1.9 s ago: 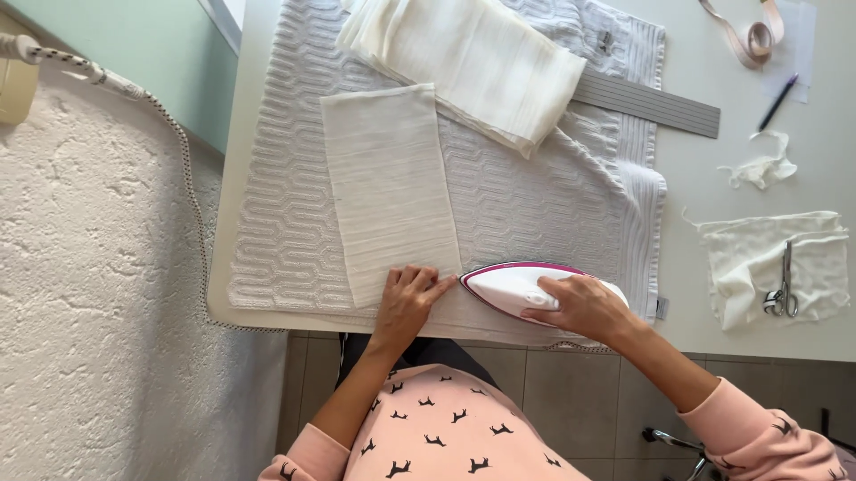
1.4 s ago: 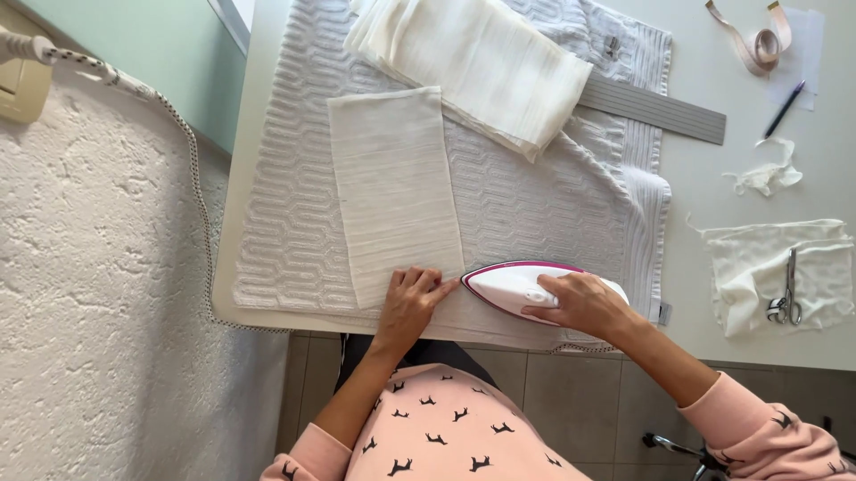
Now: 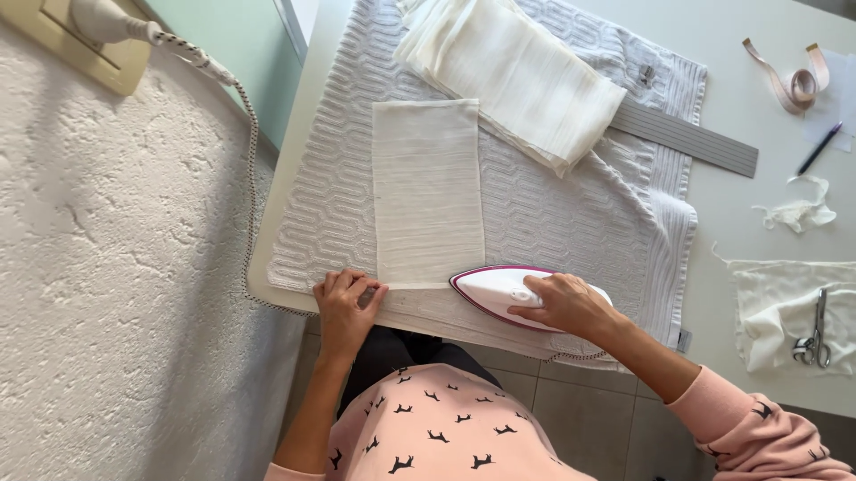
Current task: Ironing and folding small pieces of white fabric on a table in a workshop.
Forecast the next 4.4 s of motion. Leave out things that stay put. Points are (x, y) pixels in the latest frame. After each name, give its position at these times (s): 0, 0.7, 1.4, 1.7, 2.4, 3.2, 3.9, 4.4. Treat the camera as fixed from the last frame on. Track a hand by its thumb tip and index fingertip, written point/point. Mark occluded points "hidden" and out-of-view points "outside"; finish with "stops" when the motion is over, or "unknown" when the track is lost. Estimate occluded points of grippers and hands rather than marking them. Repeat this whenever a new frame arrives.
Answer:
white and magenta iron: (524, 297) (473, 296) (448, 304) (463, 327) (388, 314) (473, 308) (634, 297) (635, 295)
left hand: (388, 287)/(379, 290) (383, 293)/(371, 293) (353, 359)/(334, 329) (400, 330)/(387, 298) (326, 317)/(327, 283) (355, 314)/(373, 289) (436, 152)/(441, 135) (472, 114)/(470, 106)
right hand: (515, 310)/(535, 299) (460, 313)/(479, 293) (426, 314)/(448, 292) (446, 316)/(473, 308) (382, 291)/(402, 305) (480, 282)/(488, 298) (597, 265)/(629, 254) (491, 224)/(511, 199)

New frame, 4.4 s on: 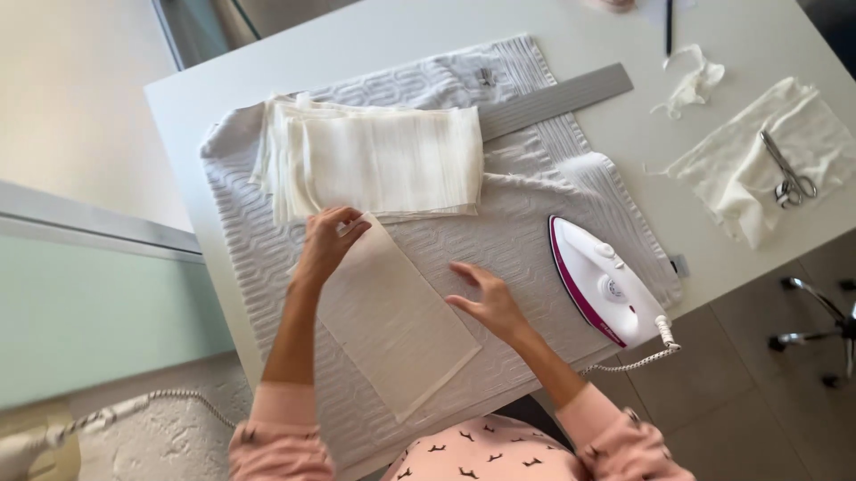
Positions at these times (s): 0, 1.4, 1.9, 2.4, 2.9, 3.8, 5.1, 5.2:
rectangular white fabric piece: (389, 317) hidden hidden hidden hidden (446, 264) (462, 305) (462, 305)
metal scissors: (786, 174) (777, 178) (752, 175) outside outside (577, 237) (447, 444) (444, 442)
frayed cream fabric scrap: (762, 158) (762, 158) (724, 172) (763, 182) (766, 161) stops
left hand: (369, 225)/(363, 219) (724, 168)/(710, 153) (724, 149)/(724, 137) (815, 153)/(794, 154) outside (325, 330)/(331, 317) (413, 437)/(414, 435) (414, 441)/(413, 438)
right hand: (447, 303)/(450, 267) (801, 175)/(799, 177) (769, 174)/(775, 163) outside/(845, 246) outside (544, 240)/(549, 237) (447, 472)/(448, 461) (442, 470)/(446, 460)

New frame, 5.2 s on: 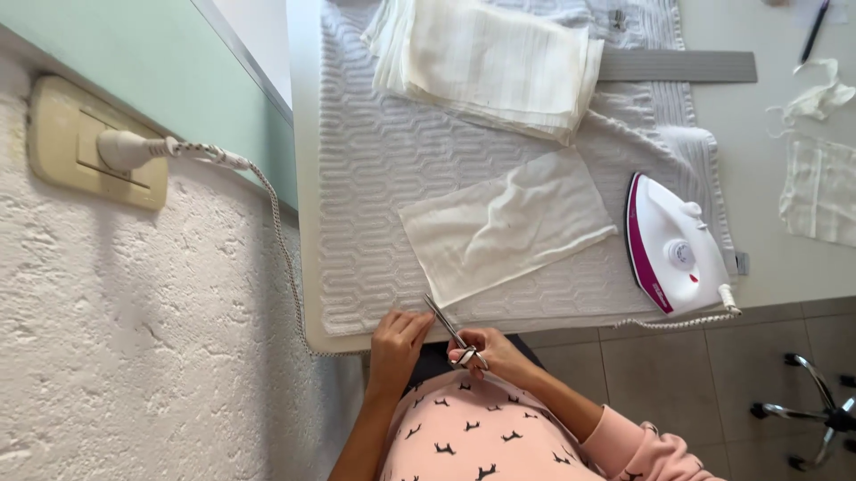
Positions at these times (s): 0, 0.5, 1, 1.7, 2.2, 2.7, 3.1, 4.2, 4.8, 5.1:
rectangular white fabric piece: (506, 227) (506, 227) (506, 227) (506, 227) (506, 227) (508, 223) (505, 169) (418, 176) (457, 245) (461, 248)
metal scissors: (456, 337) (458, 338) (490, 341) (840, 203) stops
left hand: (433, 321)/(434, 318) (433, 326)/(437, 319) (453, 328)/(459, 317) (806, 114)/outside (445, 229)/(429, 212) (454, 283)/(441, 288) (418, 170)/(406, 154) (389, 257)/(373, 240) (402, 320)/(385, 298) (387, 300)/(376, 297)
right hand: (448, 359)/(452, 354) (450, 353)/(456, 357) (488, 368)/(485, 365) (831, 225)/outside (801, 202)/(811, 181) (610, 236)/(606, 207) (628, 153)/(629, 145) (511, 147)/(520, 142) (563, 252)/(577, 238) (685, 246)/(713, 235)

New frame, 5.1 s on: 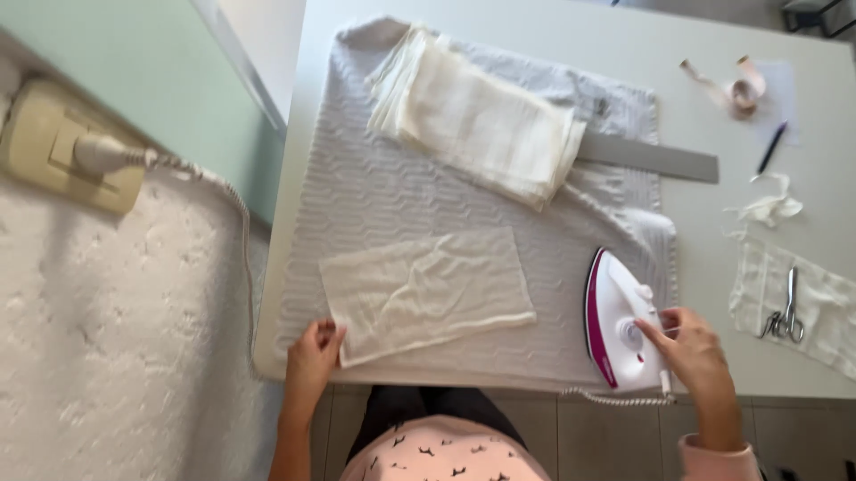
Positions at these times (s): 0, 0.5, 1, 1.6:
white and magenta iron: (623, 322) (453, 328) (342, 299) (395, 294)
left hand: (344, 334)/(334, 329) (332, 276)/(308, 252) (281, 288)/(270, 269) (317, 281)/(322, 266)
right hand: (636, 327)/(664, 319) (447, 333)/(464, 348) (318, 299)/(338, 309) (377, 289)/(398, 307)

